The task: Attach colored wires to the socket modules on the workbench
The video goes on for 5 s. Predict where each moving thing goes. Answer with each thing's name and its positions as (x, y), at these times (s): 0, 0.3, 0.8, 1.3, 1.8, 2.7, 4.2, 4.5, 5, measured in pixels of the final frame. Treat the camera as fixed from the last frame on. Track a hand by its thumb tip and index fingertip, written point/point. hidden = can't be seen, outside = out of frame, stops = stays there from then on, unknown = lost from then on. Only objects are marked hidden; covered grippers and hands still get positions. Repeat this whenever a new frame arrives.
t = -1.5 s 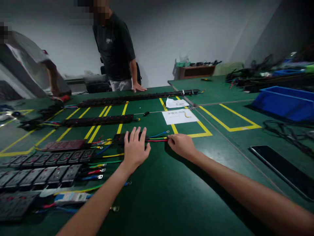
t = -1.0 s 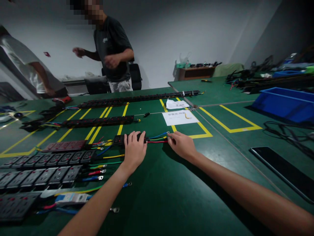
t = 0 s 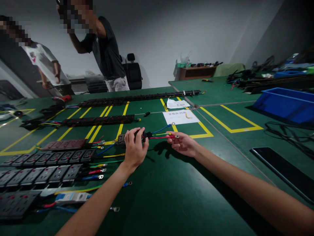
left hand: (145, 138)/(144, 128) (146, 138)/(146, 129) (147, 139)/(146, 129) (148, 140)/(148, 131) (150, 141)/(150, 132) stops
right hand: (170, 133)/(166, 133) (171, 132)/(166, 133) (168, 140)/(169, 137) (167, 139)/(167, 130) (166, 142)/(169, 142) (166, 139)/(174, 146) (168, 141)/(173, 145) stops

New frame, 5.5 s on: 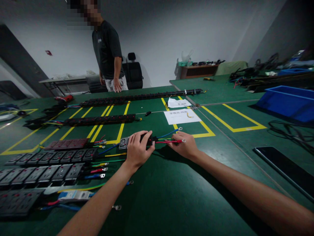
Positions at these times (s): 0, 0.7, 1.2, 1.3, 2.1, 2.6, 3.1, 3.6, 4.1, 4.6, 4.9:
right hand: (169, 140)/(174, 144) (180, 123)/(179, 134) (175, 129)/(178, 136) (175, 129)/(178, 136) (175, 129)/(178, 136) (174, 133)/(172, 122) (170, 140)/(171, 137) (167, 139)/(173, 134) (171, 137)/(174, 135) (166, 141)/(170, 139) (169, 138)/(174, 143)

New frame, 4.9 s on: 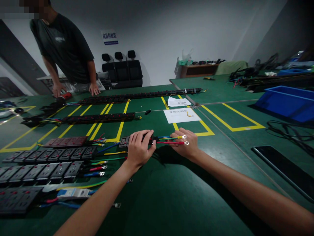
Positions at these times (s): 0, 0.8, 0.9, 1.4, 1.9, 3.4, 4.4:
left hand: (153, 140)/(153, 131) (152, 140)/(152, 131) (152, 140)/(153, 131) (152, 140)/(151, 130) stops
right hand: (169, 137)/(173, 141) (171, 136)/(173, 137) (170, 135)/(174, 137) (172, 137)/(171, 136) (177, 136)/(171, 130) (172, 131)/(173, 133) (171, 128)/(173, 133)

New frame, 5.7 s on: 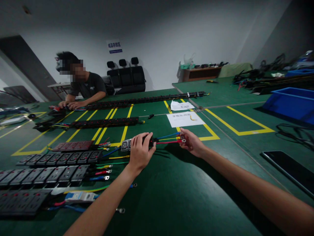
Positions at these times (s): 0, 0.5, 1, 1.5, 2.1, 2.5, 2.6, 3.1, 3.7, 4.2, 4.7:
right hand: (178, 128)/(179, 136) (180, 127)/(179, 136) (176, 138)/(181, 141) (185, 127)/(184, 136) (183, 127)/(183, 137) stops

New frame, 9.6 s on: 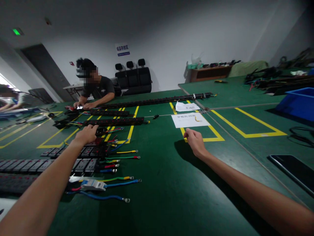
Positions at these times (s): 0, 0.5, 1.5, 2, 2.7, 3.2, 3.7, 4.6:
dark red socket module with colored wires: hidden hidden hidden (90, 141) (124, 138) (142, 137) (139, 137) (138, 136)
left hand: (96, 135)/(97, 129) (103, 133)/(97, 134) (93, 145)/(100, 140) (98, 145)/(101, 138) (141, 137)/(139, 131) (162, 137)/(160, 129) (160, 136)/(158, 129) (159, 136)/(160, 131)
right hand: (186, 129)/(184, 138) (186, 129)/(184, 138) (185, 129)/(183, 137) (185, 128)/(182, 138) (185, 129)/(182, 138) (177, 136)/(175, 126) (171, 136)/(170, 131) (170, 136)/(171, 135)

